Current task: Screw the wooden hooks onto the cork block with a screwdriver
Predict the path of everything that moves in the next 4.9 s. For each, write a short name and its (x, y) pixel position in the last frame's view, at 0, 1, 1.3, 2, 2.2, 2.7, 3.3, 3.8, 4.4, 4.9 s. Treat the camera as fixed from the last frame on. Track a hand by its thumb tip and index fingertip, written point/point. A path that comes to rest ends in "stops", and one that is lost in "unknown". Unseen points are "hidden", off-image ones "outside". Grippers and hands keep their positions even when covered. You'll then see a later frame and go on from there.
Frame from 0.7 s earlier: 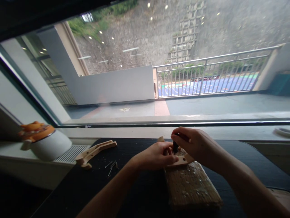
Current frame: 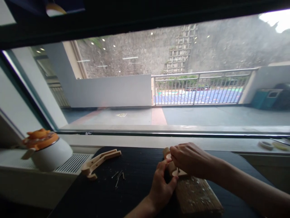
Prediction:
black-handled screwdriver: (177, 166) (180, 161) (179, 161) (180, 162) (179, 160) (180, 161) (180, 163) (181, 161) (180, 160) (179, 163)
right hand: (175, 158)/(176, 160) (179, 158)/(181, 161) (182, 162)/(177, 157) (180, 159)/(179, 155) (182, 159)/(179, 159) unknown

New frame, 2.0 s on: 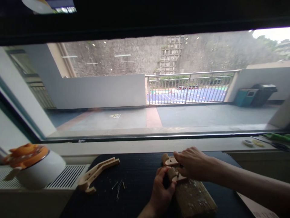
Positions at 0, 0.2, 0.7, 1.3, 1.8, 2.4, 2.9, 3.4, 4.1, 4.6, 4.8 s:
black-handled screwdriver: (180, 169) (180, 167) (180, 168) (180, 169) (181, 168) (180, 166) (180, 170) (181, 173) stops
left hand: (173, 182)/(173, 168) (173, 182)/(172, 168) (174, 182)/(173, 168) (173, 182)/(172, 168) (173, 181)/(172, 168) (173, 182)/(173, 168) (173, 182)/(172, 168) (175, 186)/(174, 175) (172, 189)/(175, 176) stops

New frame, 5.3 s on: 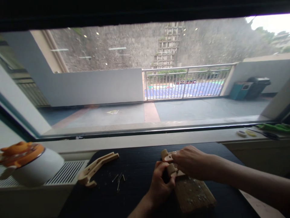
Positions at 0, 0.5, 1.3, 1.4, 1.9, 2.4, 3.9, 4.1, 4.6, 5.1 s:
right hand: (180, 165)/(176, 166) (181, 166)/(176, 166) (183, 164)/(180, 163) (183, 163)/(180, 163) (177, 161)/(181, 162) (182, 169)/(176, 167) (183, 169)/(181, 165) (182, 167)/(174, 166) (176, 163)/(179, 160) (181, 166)/(175, 166)

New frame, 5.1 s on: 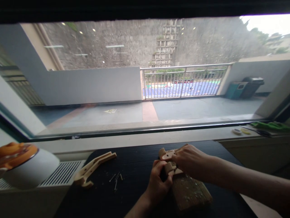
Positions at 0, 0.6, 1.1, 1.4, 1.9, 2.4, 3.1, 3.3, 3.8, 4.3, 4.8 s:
black-handled screwdriver: (177, 166) (178, 166) (177, 167) (178, 167) (177, 165) (177, 166) (177, 167) (177, 166) (176, 166) (193, 161) (203, 159)
right hand: (179, 165)/(172, 164) (182, 168)/(175, 163) (180, 165)/(181, 168) (180, 166)/(180, 163) (181, 163)/(175, 166) (176, 166)/(177, 161) (177, 163)/(178, 165) (177, 163)/(175, 158) (178, 163)/(176, 166) (193, 164)/(191, 164) (197, 160)/(197, 158)

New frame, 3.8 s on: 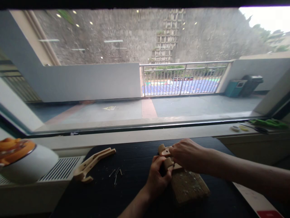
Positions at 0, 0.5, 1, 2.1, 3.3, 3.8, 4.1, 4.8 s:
black-handled screwdriver: (176, 162) (193, 157) (202, 155) (205, 154) (188, 163) (179, 158) (177, 160) (174, 163)
right hand: (177, 158)/(176, 161) (192, 159)/(190, 160) (197, 156)/(196, 154) (198, 156)/(194, 159) (191, 165)/(185, 165) (183, 158)/(178, 163) unknown

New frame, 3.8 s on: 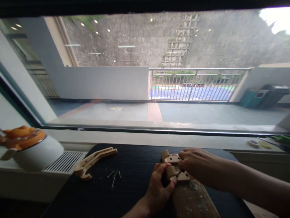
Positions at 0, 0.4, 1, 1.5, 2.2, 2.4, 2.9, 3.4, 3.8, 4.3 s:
black-handled screwdriver: (184, 168) (182, 170) (179, 173) (179, 171) (181, 172) (181, 172) (181, 172) (183, 173) (182, 172) (180, 173)

